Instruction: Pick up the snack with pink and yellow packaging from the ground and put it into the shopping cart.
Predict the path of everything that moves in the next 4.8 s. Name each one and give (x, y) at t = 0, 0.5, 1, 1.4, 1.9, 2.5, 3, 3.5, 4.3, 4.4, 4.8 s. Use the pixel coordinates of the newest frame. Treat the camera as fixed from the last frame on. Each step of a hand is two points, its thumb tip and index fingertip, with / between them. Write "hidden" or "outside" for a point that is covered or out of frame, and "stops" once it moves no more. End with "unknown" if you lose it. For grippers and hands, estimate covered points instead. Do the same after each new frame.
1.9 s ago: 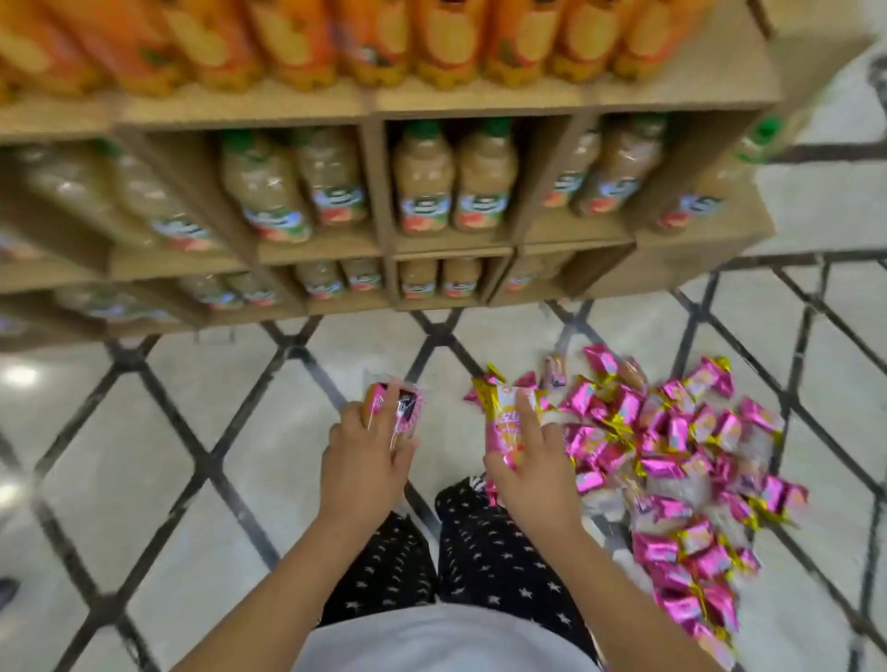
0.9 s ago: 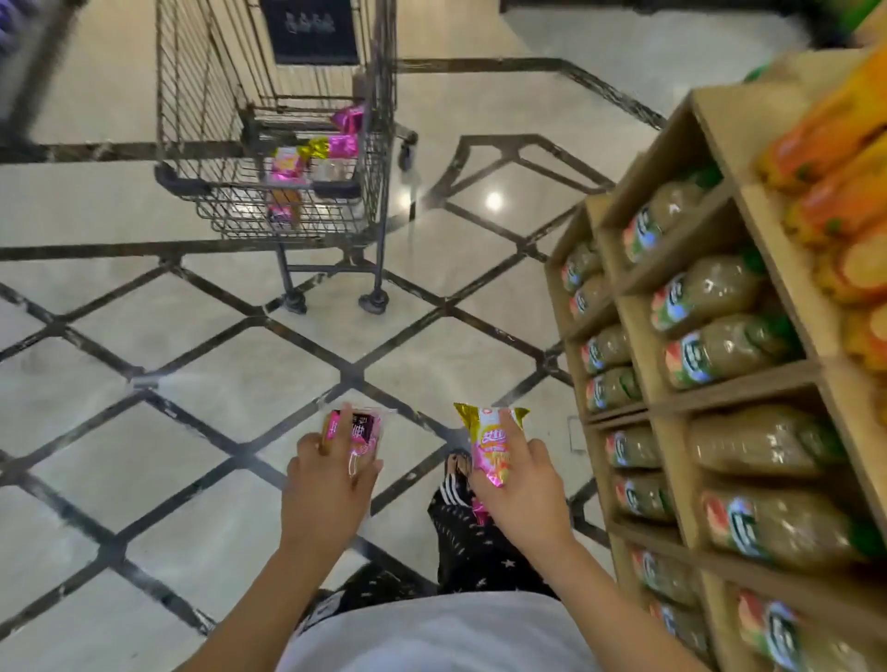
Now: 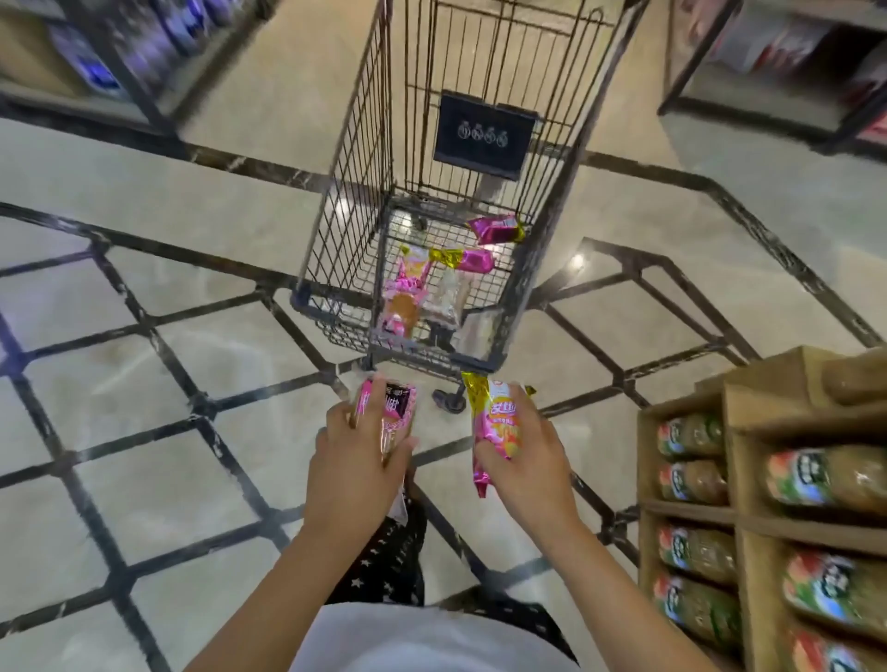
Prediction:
clear-wrapped bread with pink and black label: (384, 413) (399, 228) (422, 189) (427, 212) (430, 307) hidden hidden hidden hidden hidden hidden
pink and yellow snack pack: (496, 424) (476, 302) (488, 273) (451, 308) (435, 350) stops
left hand: (409, 428)/(371, 368) (416, 256)/(391, 205) (434, 220)/(420, 182) (437, 243)/(433, 208) (508, 506)/(557, 485) outside outside outside outside outside outside
right hand: (482, 435)/(515, 378) (461, 266)/(494, 230) (466, 221)/(505, 201) (456, 260)/(505, 268) (491, 529)/(528, 584) outside outside outside outside outside outside

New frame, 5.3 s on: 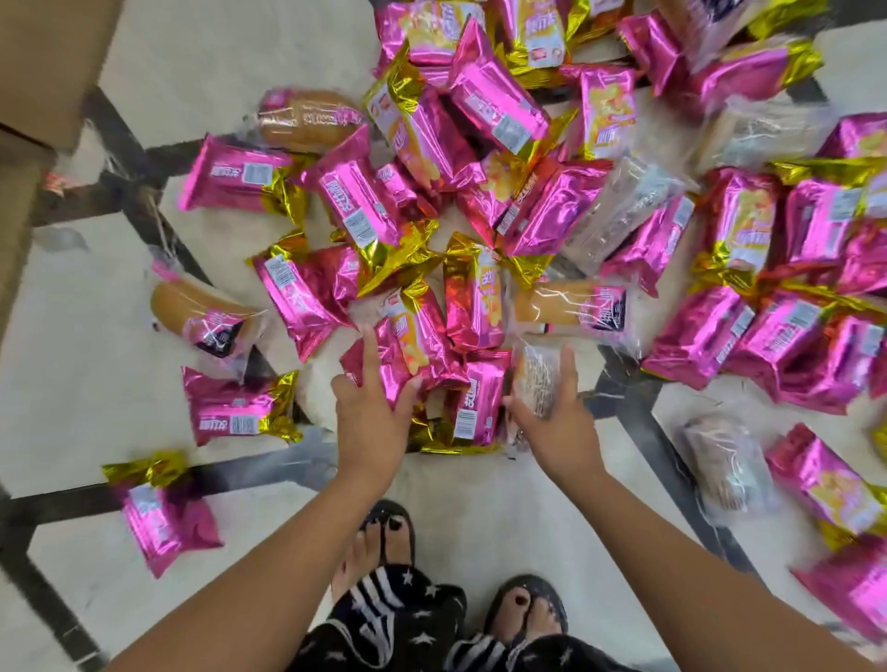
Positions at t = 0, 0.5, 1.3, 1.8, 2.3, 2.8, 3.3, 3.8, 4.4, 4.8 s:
pink and yellow snack pack: (381, 367) (242, 488) hidden hidden hidden hidden hidden hidden hidden hidden
clear-wrapped pale snack: (535, 384) (610, 466) hidden hidden hidden hidden hidden hidden hidden hidden
left hand: (417, 374)/(363, 326) (286, 536)/(207, 395) unknown
right hand: (507, 395)/(570, 345) (588, 505)/(673, 370) unknown

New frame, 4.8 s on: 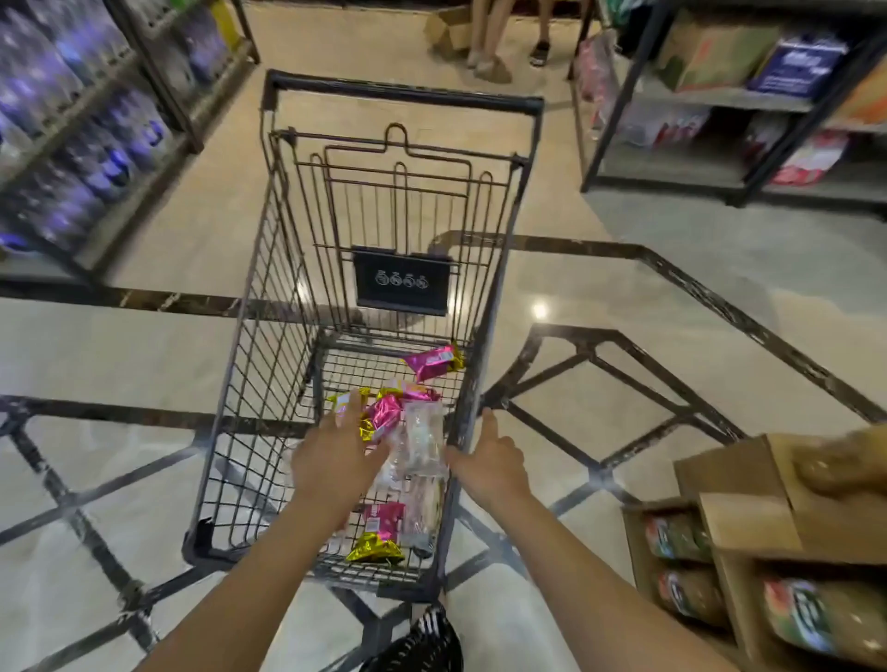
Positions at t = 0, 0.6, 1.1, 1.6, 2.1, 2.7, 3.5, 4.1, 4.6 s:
left hand: (389, 438)/(352, 386) outside outside outside unknown
right hand: (442, 442)/(487, 405) outside outside unknown

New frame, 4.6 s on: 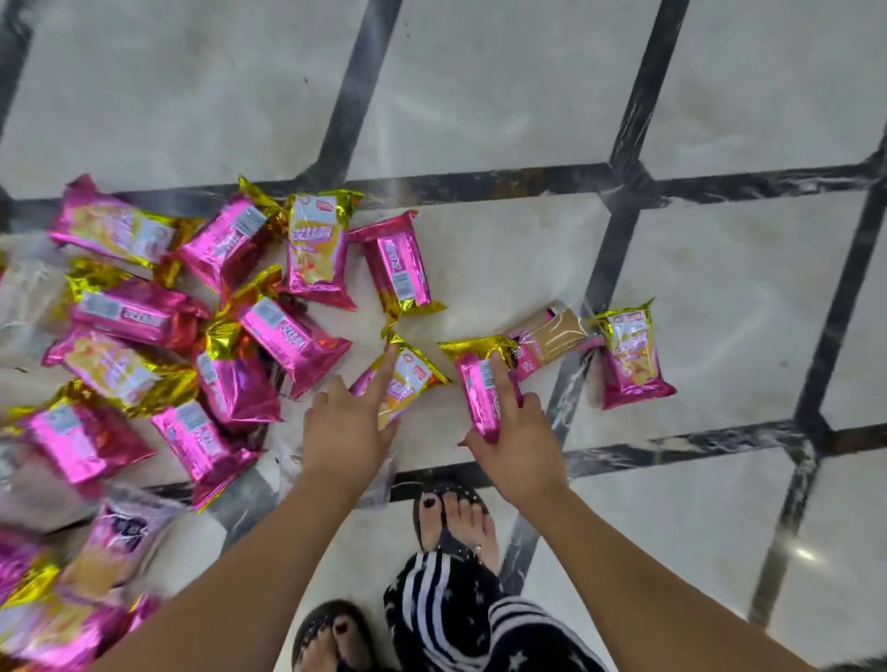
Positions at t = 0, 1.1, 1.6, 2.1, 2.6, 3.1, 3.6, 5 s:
pink and yellow snack pack: (484, 388) hidden hidden hidden hidden hidden hidden outside

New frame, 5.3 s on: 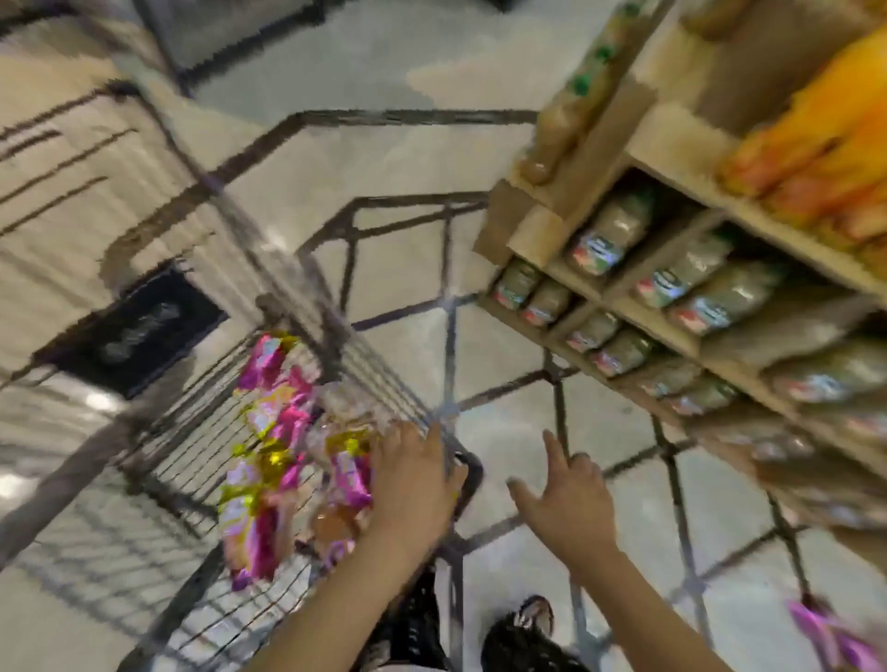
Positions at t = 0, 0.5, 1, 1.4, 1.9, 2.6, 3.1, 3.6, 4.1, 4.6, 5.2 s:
left hand: (461, 461)/(434, 416) outside/(750, 615) outside outside outside outside outside outside outside outside outside
right hand: (512, 471)/(551, 423) outside outside outside outside outside outside outside outside outside unknown

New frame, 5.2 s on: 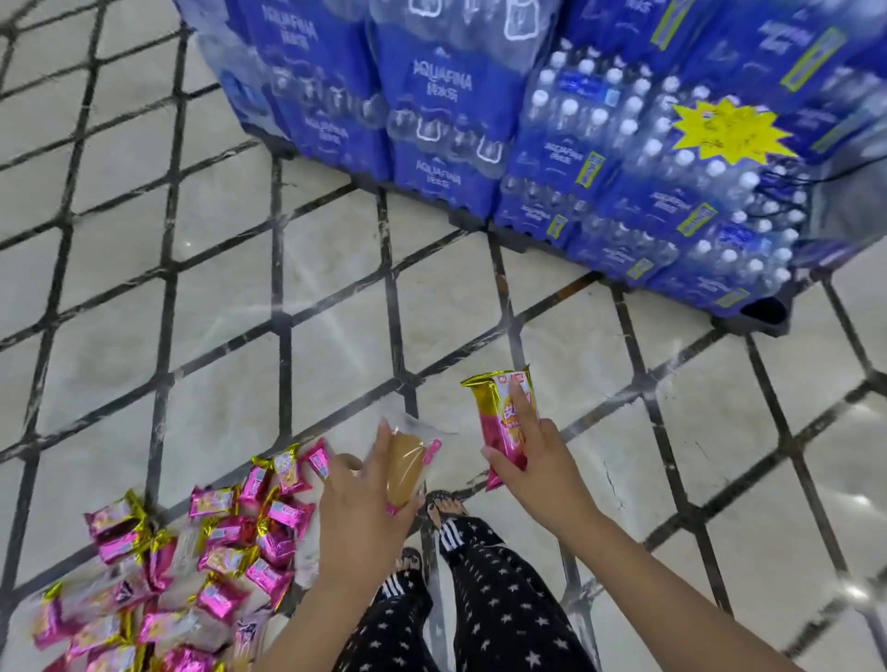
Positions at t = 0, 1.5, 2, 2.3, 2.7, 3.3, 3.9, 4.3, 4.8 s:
clear-wrapped bread with pink and black label: (405, 464) outside outside outside outside outside outside outside hidden
pink and yellow snack pack: (506, 420) outside outside outside outside outside outside outside hidden
left hand: (425, 498)/(384, 419) outside outside outside unknown
right hand: (486, 443)/(523, 377) outside outside outside outside unknown

